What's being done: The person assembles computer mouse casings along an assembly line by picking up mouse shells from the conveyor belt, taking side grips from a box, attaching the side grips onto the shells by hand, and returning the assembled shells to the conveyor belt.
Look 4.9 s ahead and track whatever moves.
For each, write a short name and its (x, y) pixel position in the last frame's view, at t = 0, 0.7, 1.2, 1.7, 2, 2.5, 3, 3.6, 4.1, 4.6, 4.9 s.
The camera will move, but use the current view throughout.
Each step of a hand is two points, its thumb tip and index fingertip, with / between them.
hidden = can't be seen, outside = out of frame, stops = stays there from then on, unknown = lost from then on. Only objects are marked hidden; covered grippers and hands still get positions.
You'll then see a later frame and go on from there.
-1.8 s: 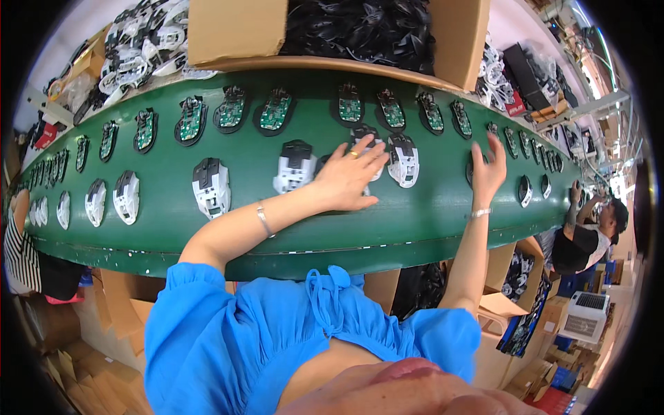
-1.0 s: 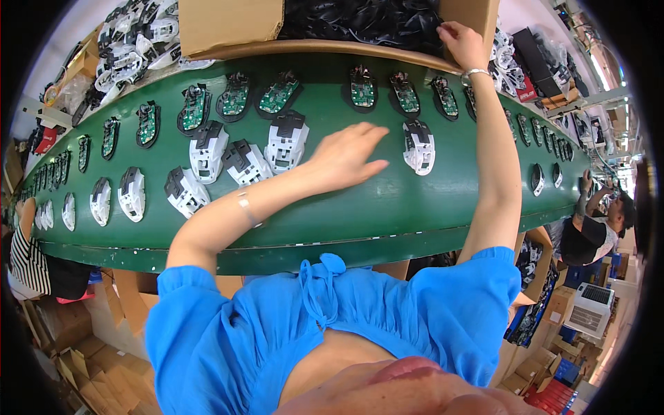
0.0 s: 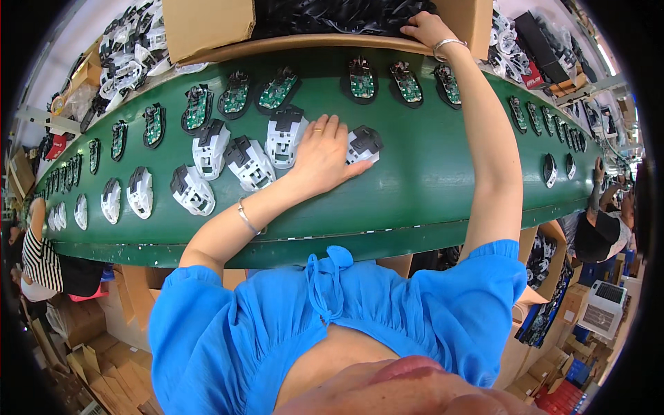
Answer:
white and black mouse shell: (358, 147) (310, 153) (299, 163) (303, 164) (299, 163) (297, 163) (302, 166) (296, 167) (288, 158) (290, 159) (283, 159)
black plastic side grip: hidden (358, 144) (330, 160) (327, 160) (321, 156) (318, 179) (323, 190) (323, 194) (313, 185) (318, 182) (312, 182)
left hand: (357, 161)/(342, 120) (297, 132)/(322, 133) (301, 146)/(309, 143) (317, 165)/(304, 148) (316, 170)/(309, 149) (315, 194)/(298, 147) (310, 214)/(299, 146) (303, 207)/(284, 143) (299, 204)/(282, 137) (297, 210)/(285, 142) (293, 205)/(274, 144)
right hand: (403, 27)/(411, 22) (372, 125)/(363, 131) (334, 147)/(342, 157) (325, 161)/(330, 161) (315, 186)/(317, 170) (317, 198)/(317, 171) (335, 187)/(330, 152) (336, 198)/(337, 146) (330, 182)/(330, 147) (330, 170)/(328, 138) (327, 170)/(323, 140)

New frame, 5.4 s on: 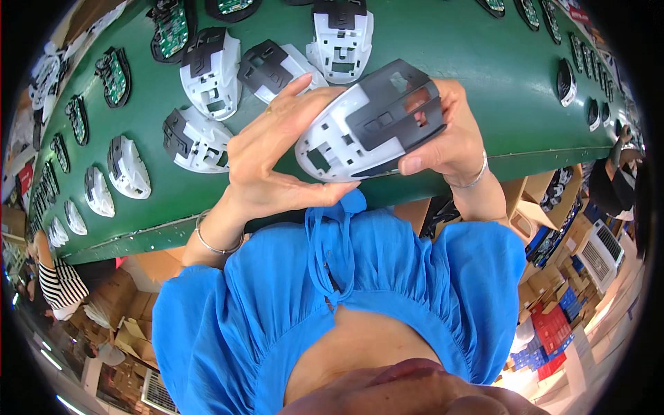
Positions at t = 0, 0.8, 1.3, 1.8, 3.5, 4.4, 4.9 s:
white and black mouse shell: (369, 122) (378, 75) (246, 120) (228, 96) (220, 118) (233, 98) (241, 89)
black plastic side grip: (382, 167) (363, 120) hidden hidden hidden hidden hidden
left hand: (351, 172)/(337, 92) (301, 130)/(282, 27) (224, 118)/(277, 71) (174, 78)/(251, 51) (173, 101)/(236, 70) (262, 150)/(242, 62) (259, 143)/(238, 66)
right hand: (400, 168)/(395, 112) (379, 143)/(390, 107) unknown

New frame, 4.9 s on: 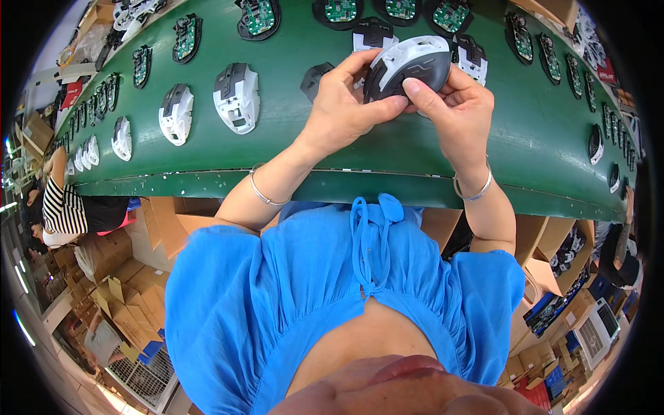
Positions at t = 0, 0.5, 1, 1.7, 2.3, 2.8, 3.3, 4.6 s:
white and black mouse shell: (407, 66) (407, 102) (406, 112) (393, 97) (378, 112) (372, 114) (581, 105) (571, 125)
white and black mouse shell: (427, 98) (427, 98) (427, 98) (427, 98) (427, 98) (427, 98) (427, 98) (423, 69)
white and black mouse shell: (372, 36) (372, 36) (372, 36) (372, 36) (372, 36) (372, 36) (377, 32) (250, 45)
black plastic side grip: (418, 79) (416, 127) (408, 147) (402, 133) hidden hidden (573, 93) hidden
left hand: (407, 107)/(392, 55) (397, 135)/(398, 70) (396, 150)/(402, 75) (381, 137)/(378, 67) (379, 120)/(369, 81) (371, 161)/(358, 76) (424, 117)/(439, 60) (464, 126)/(482, 97)
right hand: (412, 84)/(410, 65) (418, 139)/(417, 60) (414, 154)/(420, 77) (417, 142)/(413, 64) (370, 151)/(385, 87) (376, 153)/(388, 85) (579, 113)/(585, 115) outside

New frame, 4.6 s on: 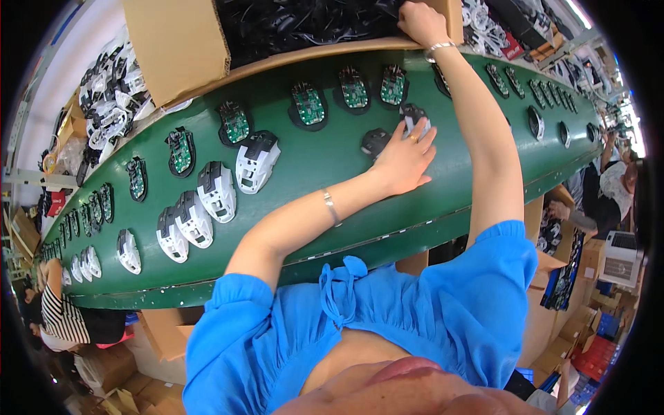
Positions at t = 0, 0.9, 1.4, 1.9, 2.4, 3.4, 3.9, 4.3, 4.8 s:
white and black mouse shell: (414, 122) (335, 139) (344, 177) (346, 194) (334, 190) (282, 199) (280, 193) (279, 189) (289, 198)
white and black mouse shell: (381, 148) (278, 166) stops
black plastic side grip: hidden (411, 13) (411, 41) (400, 150) (395, 147) (294, 185) (293, 177) (293, 179) (311, 206)
left hand: (424, 178)/(430, 149) (349, 154)/(321, 123) (337, 191)/(352, 156) (352, 196)/(319, 158) (338, 211)/(314, 169) (266, 176)/(307, 173) (283, 194)/(297, 180) (293, 213)/(292, 179) (292, 231)/(289, 179)
right hand: (408, 18)/(410, 18) (424, 1)/(427, 3) (429, 37)/(419, 31) (410, 147)/(401, 138) (404, 143)/(414, 154) (295, 185)/(304, 187) (295, 180)/(316, 186) (293, 190)/(312, 190) (308, 214)/(295, 164)

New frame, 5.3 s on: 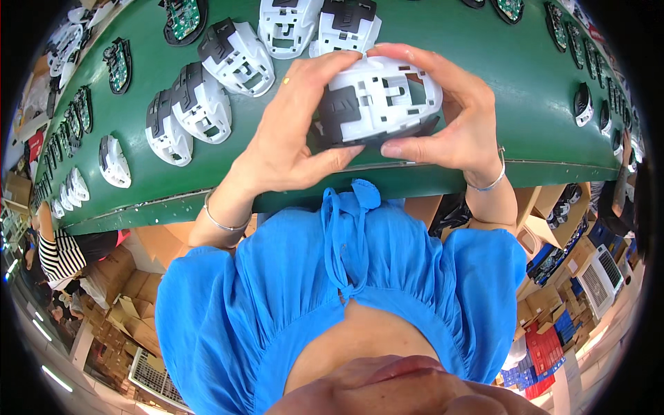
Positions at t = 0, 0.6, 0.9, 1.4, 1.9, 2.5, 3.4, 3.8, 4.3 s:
white and black mouse shell: (378, 101) (366, 127) (358, 161) (347, 100) (334, 106) (322, 107) (298, 152) (322, 59) (219, 137)
black plastic side grip: (399, 136) (381, 160) (381, 193) (363, 132) (347, 141) (345, 131) (293, 188) hidden hidden
left hand: (350, 141)/(348, 53) (354, 166)/(348, 85) (345, 193)/(343, 112) (341, 151)/(318, 69) (350, 161)/(313, 70) (337, 145)/(299, 68) (282, 157)/(269, 104) (227, 135)/(219, 41) (185, 150)/(254, 84)
right hand: (390, 143)/(388, 48) (379, 170)/(358, 78) (378, 197)/(350, 102) (373, 154)/(348, 55) (353, 160)/(338, 56) (336, 146)/(328, 65) (308, 184)/(303, 105) (322, 120)/(351, 47) unknown

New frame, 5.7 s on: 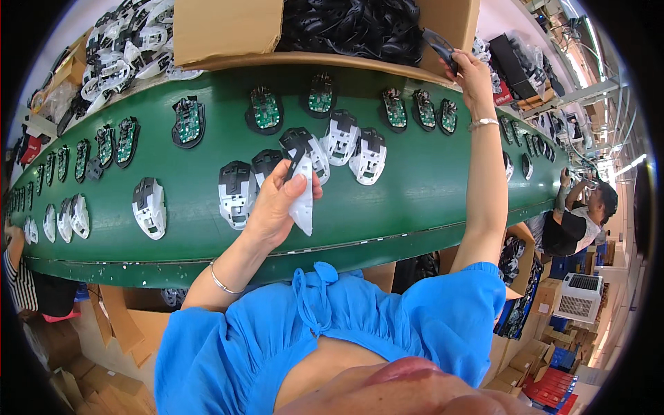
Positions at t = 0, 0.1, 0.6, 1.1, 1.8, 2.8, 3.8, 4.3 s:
white and black mouse shell: (301, 193) (294, 186) (290, 195) (283, 188) (280, 192) (292, 184) (287, 181) (305, 162)
black plastic side grip: (440, 49) (428, 51) (448, 58) (410, 14) hidden hidden hidden hidden
black plastic side grip: hidden hidden hidden hidden (381, 42) (359, 178) (308, 179) (324, 176)
left hand: (299, 177)/(308, 168) (288, 168)/(302, 166) (291, 179)/(302, 171) (279, 181)/(296, 175) (273, 193)/(292, 180) (280, 159)/(294, 160) (300, 187)/(282, 156) (324, 216)/(276, 130)
right hand: (452, 54)/(447, 52) (444, 60)/(438, 54) (461, 61)/(457, 56) (406, 13)/(405, 6) (387, 49)/(393, 53) (366, 168)/(358, 129) (306, 175)/(305, 124) (341, 155)/(340, 108)

